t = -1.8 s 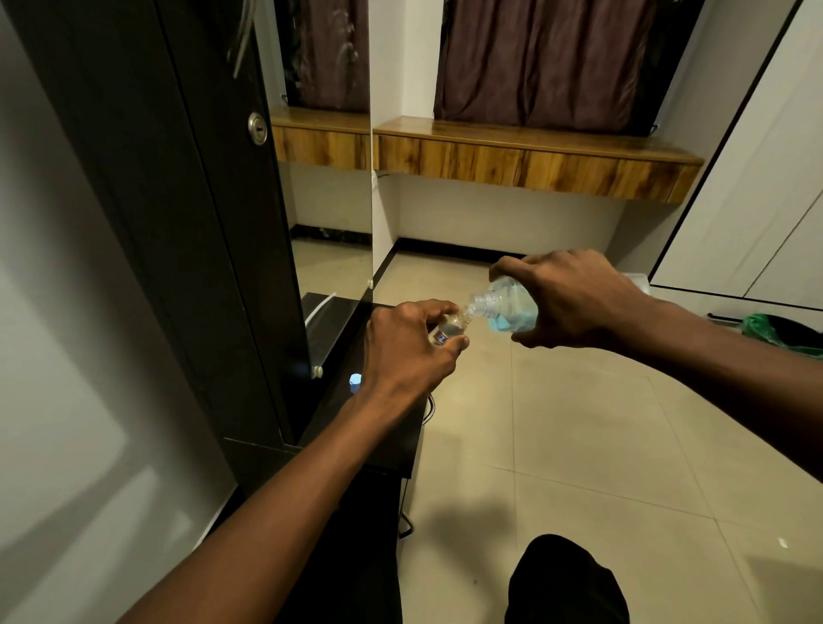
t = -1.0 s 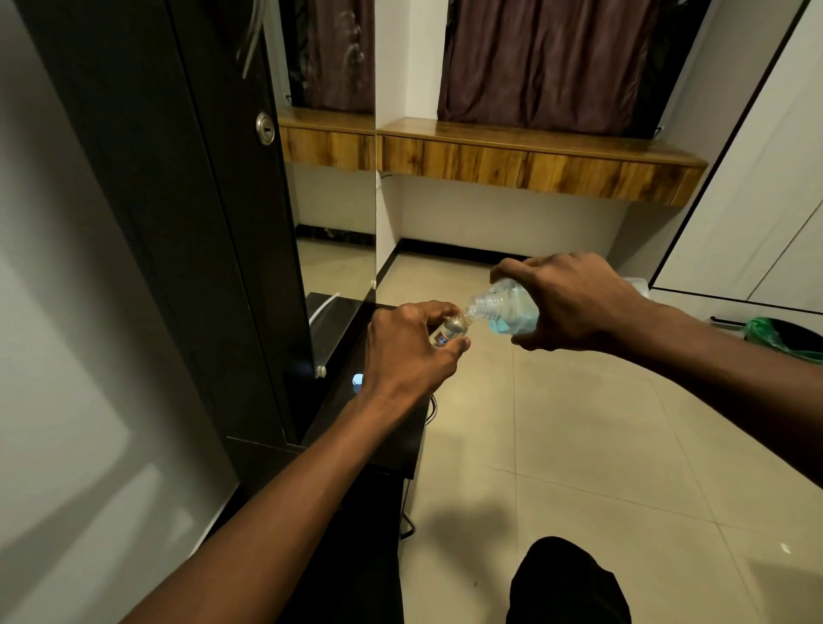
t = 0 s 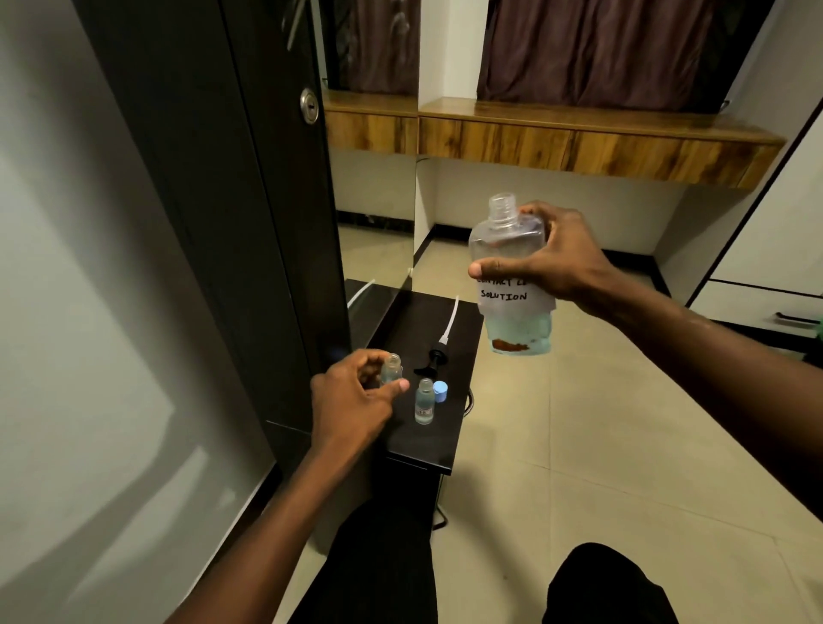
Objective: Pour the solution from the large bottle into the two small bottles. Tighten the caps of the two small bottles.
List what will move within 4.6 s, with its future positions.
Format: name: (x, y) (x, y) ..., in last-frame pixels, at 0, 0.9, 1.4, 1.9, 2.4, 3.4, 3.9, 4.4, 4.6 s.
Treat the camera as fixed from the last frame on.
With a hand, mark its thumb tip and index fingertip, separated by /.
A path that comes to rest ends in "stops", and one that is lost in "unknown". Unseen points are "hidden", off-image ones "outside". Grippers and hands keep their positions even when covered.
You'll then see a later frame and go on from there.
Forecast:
large labeled solution bottle: (512, 280) (406, 277) (416, 265) (414, 266) (432, 290) stops
small clear bottle: (390, 373) (395, 385) (397, 392) (397, 392) (397, 392) (397, 392) hidden hidden hidden
small clear bottle: (424, 403) (424, 403) (424, 403) (424, 403) (424, 403) (424, 403) (445, 366) (494, 294) (515, 292)
small blue cap: (440, 390) (440, 390) (440, 390) (440, 390) (440, 390) (438, 396) (470, 330) (532, 261) (546, 258)
left hand: (408, 383)/(392, 359) (407, 351)/(381, 319) (418, 282)/(411, 266) (411, 293)/(401, 272) (429, 399)/(404, 387) (447, 398)/(427, 398) (468, 363)/(456, 359) (522, 299)/(503, 283) (547, 299)/(529, 275)
right hand: (479, 265)/(500, 222) (413, 289)/(403, 251) (428, 293)/(398, 261) (426, 293)/(402, 247) (450, 291)/(454, 261) (444, 404)/(423, 392) (475, 339)/(465, 320) (538, 268)/(517, 241) (555, 267)/(529, 238)

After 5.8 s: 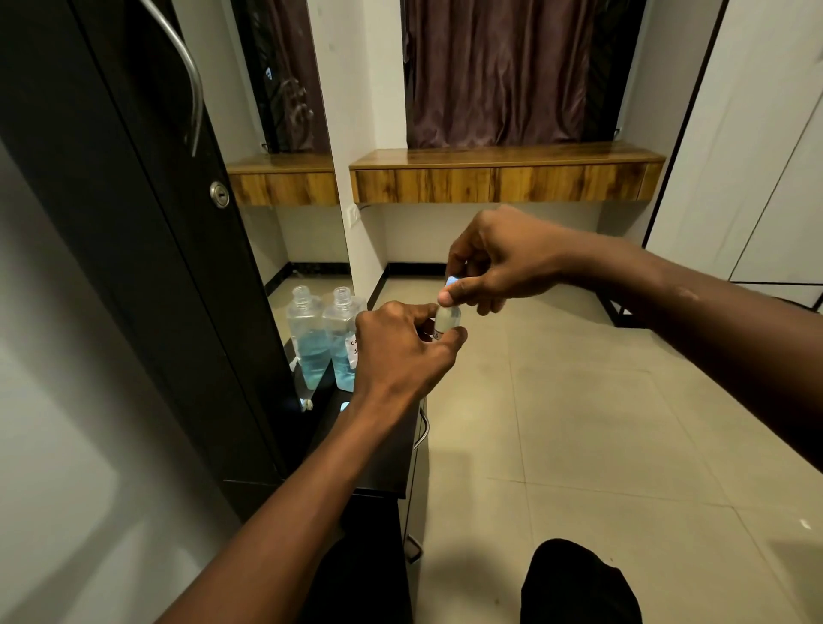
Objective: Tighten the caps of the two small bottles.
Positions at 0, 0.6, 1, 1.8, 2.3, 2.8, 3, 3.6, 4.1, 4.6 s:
small clear bottle: (345, 430) (345, 430) (345, 430) (345, 430) (345, 430) (345, 430) (345, 431) (324, 429) (326, 417) (374, 348)
small clear bottle: (446, 319) (439, 314) (433, 314) (414, 334) (376, 358) (370, 419) (371, 420) stops
small blue cap: (451, 284) (444, 285) (435, 284) (393, 319) (373, 336) (366, 400) stops
small blue cap: (345, 407) (345, 407) (345, 407) (345, 407) (345, 407) (345, 407) (345, 407) (343, 414) (340, 382) (375, 321)
left hand: (464, 317)/(448, 303) (455, 310)/(439, 297) (451, 310)/(435, 297) (428, 329)/(413, 324) (391, 364)/(371, 349) (361, 432)/(328, 420) (366, 431)/(343, 418) (339, 428)/(322, 416) (342, 412)/(327, 399) (389, 343)/(378, 337)
right hand: (440, 295)/(450, 290) (441, 290)/(419, 275) (422, 279)/(423, 273) (392, 300)/(434, 303) (366, 346)/(378, 340) (368, 405)/(358, 401) (368, 408)/(367, 403) (341, 411)/(338, 402) (340, 381)/(335, 368) (385, 322)/(360, 315)

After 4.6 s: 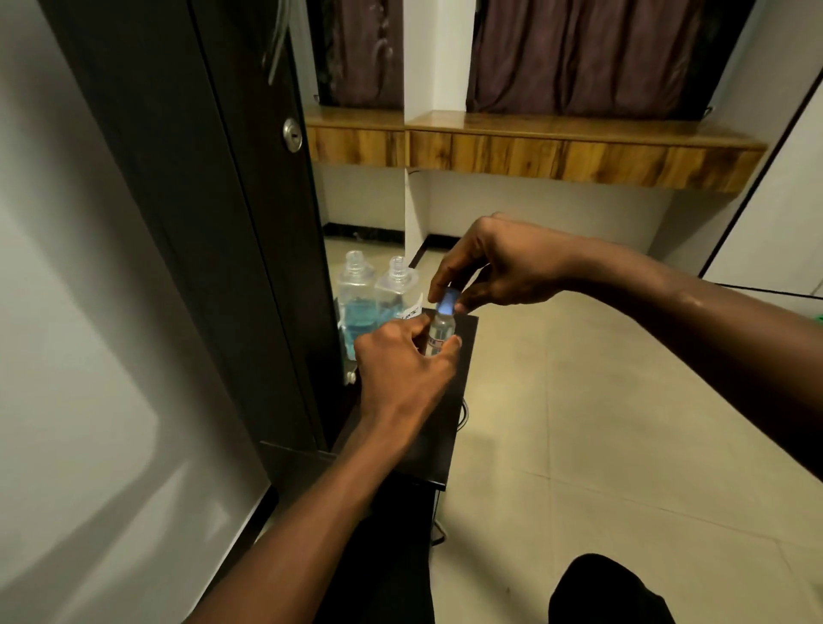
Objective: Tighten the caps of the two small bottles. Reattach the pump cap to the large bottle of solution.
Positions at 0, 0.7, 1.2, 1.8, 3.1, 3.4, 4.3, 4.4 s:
large labeled solution bottle: (399, 299) (399, 299) (399, 299) (399, 299) (399, 299) (399, 299) (411, 271) (415, 272)
small clear bottle: (440, 332) (453, 313) (446, 307) (432, 308) (394, 396) stops
small blue cap: (447, 302) (462, 284) (454, 274) (434, 276) (394, 376) stops
left hand: (458, 329)/(445, 320) (473, 305)/(458, 288) (468, 299)/(455, 276) (451, 304)/(435, 279) (400, 407)/(398, 390) (376, 368)/(366, 340) (417, 289)/(395, 285) (423, 288)/(396, 279)
right hand: (458, 304)/(429, 293) (443, 270)/(458, 267) (458, 279)/(437, 261) (427, 280)/(422, 273) (395, 387)/(386, 377) (408, 334)/(405, 335) (437, 355)/(438, 353) (438, 355)/(438, 353)

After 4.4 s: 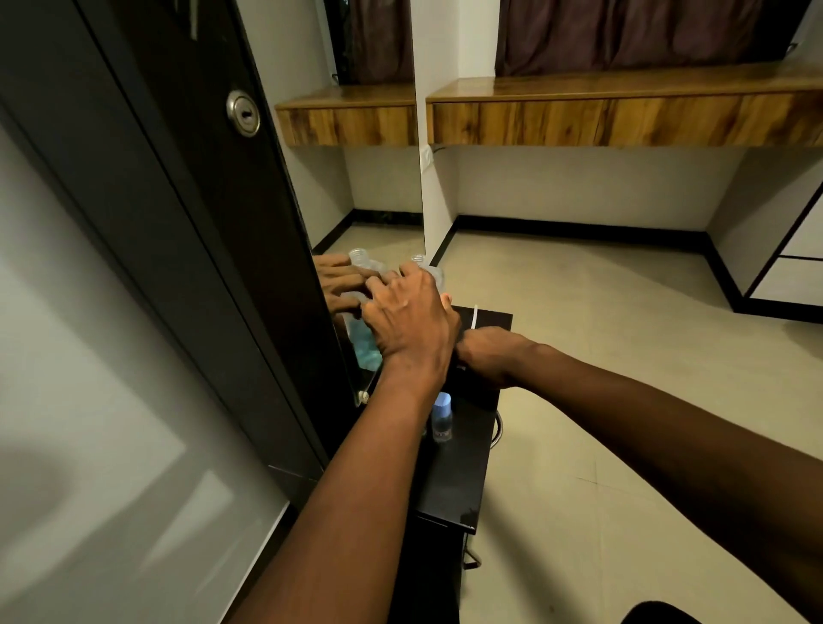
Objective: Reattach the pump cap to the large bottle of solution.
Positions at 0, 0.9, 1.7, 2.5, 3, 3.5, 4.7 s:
large labeled solution bottle: (430, 278) (510, 278) outside hidden hidden hidden outside
black pump cap with tube: (460, 362) (507, 314) outside (791, 95) (743, 157) (728, 134) (668, 144)
left hand: (443, 292)/(410, 282) (502, 254)/(435, 214) (678, 359)/(635, 286) (741, 304)/(704, 210) (725, 305)/(680, 234) (715, 283)/(665, 230) (655, 278)/(618, 214)
right hand: (465, 365)/(465, 361) (527, 316)/(498, 304) outside (787, 160)/(729, 109) (702, 208)/(730, 172) (677, 192)/(688, 117) (645, 171)/(653, 73)

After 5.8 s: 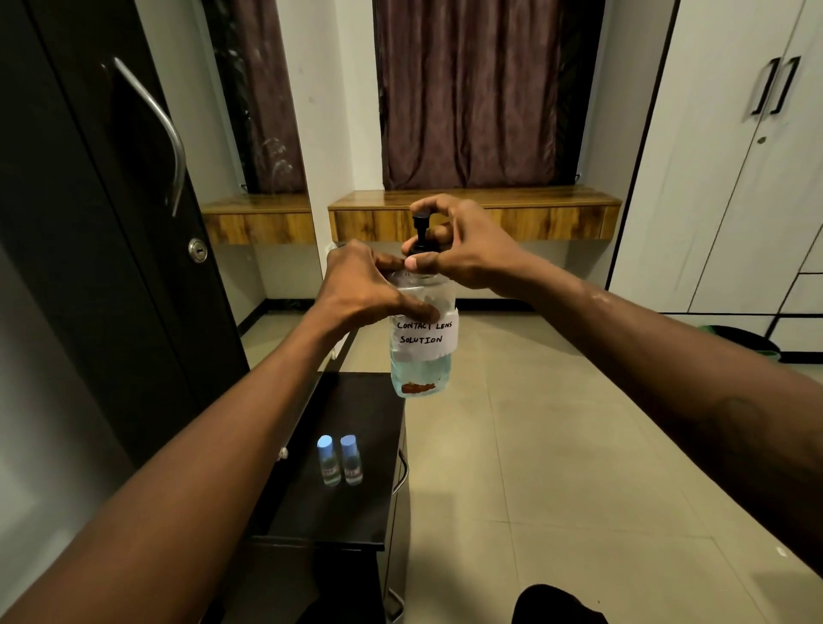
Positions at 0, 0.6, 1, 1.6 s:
large labeled solution bottle: (423, 332) (361, 354) (344, 396) (332, 409)
black pump cap with tube: (423, 242) (370, 281) (343, 328) (328, 347)
left hand: (433, 309)/(417, 282) (369, 345)/(361, 312) (348, 394)/(337, 367) (335, 413)/(321, 382)
right hand: (412, 270)/(417, 214) (347, 306)/(362, 255) (325, 356)/(332, 310) (311, 372)/(321, 327)

